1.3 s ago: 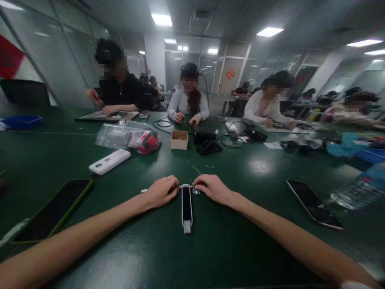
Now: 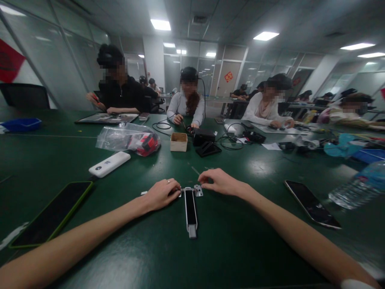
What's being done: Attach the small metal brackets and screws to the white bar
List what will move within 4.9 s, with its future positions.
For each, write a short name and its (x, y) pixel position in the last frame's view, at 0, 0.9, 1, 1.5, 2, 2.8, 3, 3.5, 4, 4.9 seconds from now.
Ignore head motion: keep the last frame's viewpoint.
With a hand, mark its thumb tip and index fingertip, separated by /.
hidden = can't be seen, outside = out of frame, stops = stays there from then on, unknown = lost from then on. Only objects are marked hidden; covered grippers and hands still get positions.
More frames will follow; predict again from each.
right hand: (202, 187)/(199, 184) (215, 185)/(213, 187) (208, 184)/(205, 185) (187, 194)/(188, 192) (186, 192)/(187, 190) (200, 190)/(197, 189) (200, 189)/(196, 190) (197, 192)/(195, 190) (203, 187)/(201, 183) (210, 186)/(208, 187)

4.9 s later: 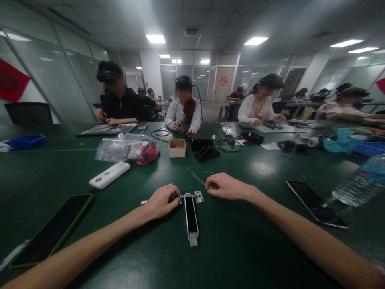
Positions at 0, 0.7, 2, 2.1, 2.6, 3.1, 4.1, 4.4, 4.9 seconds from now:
right hand: (210, 192)/(208, 193) (198, 199)/(196, 195) (198, 197)/(197, 197) (198, 197)/(198, 197) (199, 198)/(198, 196) (199, 198)/(197, 196) (199, 194)/(198, 197) (201, 193)/(197, 195) (203, 193)/(198, 196)

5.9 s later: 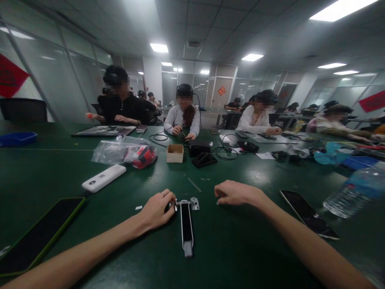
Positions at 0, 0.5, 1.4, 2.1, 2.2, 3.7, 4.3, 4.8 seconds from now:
left hand: (173, 206)/(175, 204) (172, 193)/(172, 193) (188, 209)/(187, 213) (173, 205)/(175, 206) stops
right hand: (220, 202)/(218, 198) (206, 205)/(203, 204) (187, 208)/(185, 206) (197, 202)/(196, 202) (197, 203)/(196, 204) stops

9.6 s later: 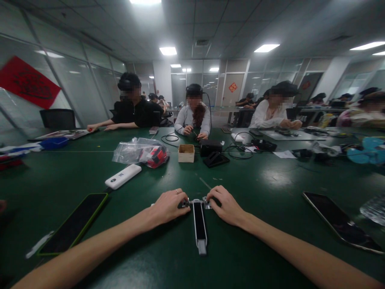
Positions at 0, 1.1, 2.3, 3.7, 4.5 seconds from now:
white bar with black strip and metal brackets: (200, 224) (200, 224) (199, 224) (200, 218) (210, 205)
left hand: (188, 209)/(186, 202) (189, 208)/(188, 202) (190, 205)/(186, 202) (184, 196)/(182, 199) (178, 188)/(179, 186)
right hand: (211, 199)/(208, 202) (212, 201)/(207, 203) (211, 201)/(207, 203) (198, 227)/(195, 221) (203, 213)/(205, 208)

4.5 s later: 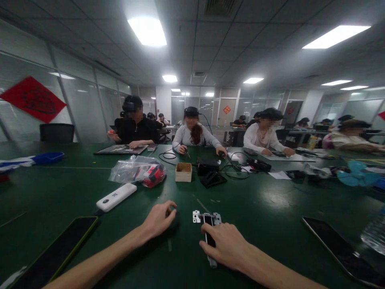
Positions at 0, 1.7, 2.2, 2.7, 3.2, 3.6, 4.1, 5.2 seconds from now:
white bar with black strip and metal brackets: (209, 231) (264, 194) (267, 191) (267, 193) (264, 192) (267, 194) hidden (266, 193)
left hand: (176, 211)/(177, 209) (180, 228)/(176, 232) stops
right hand: (202, 242)/(203, 235) (271, 197)/(266, 196) (274, 196)/(268, 193) (273, 195)/(264, 188) (271, 196)/(259, 187) (270, 195)/(264, 186) unknown

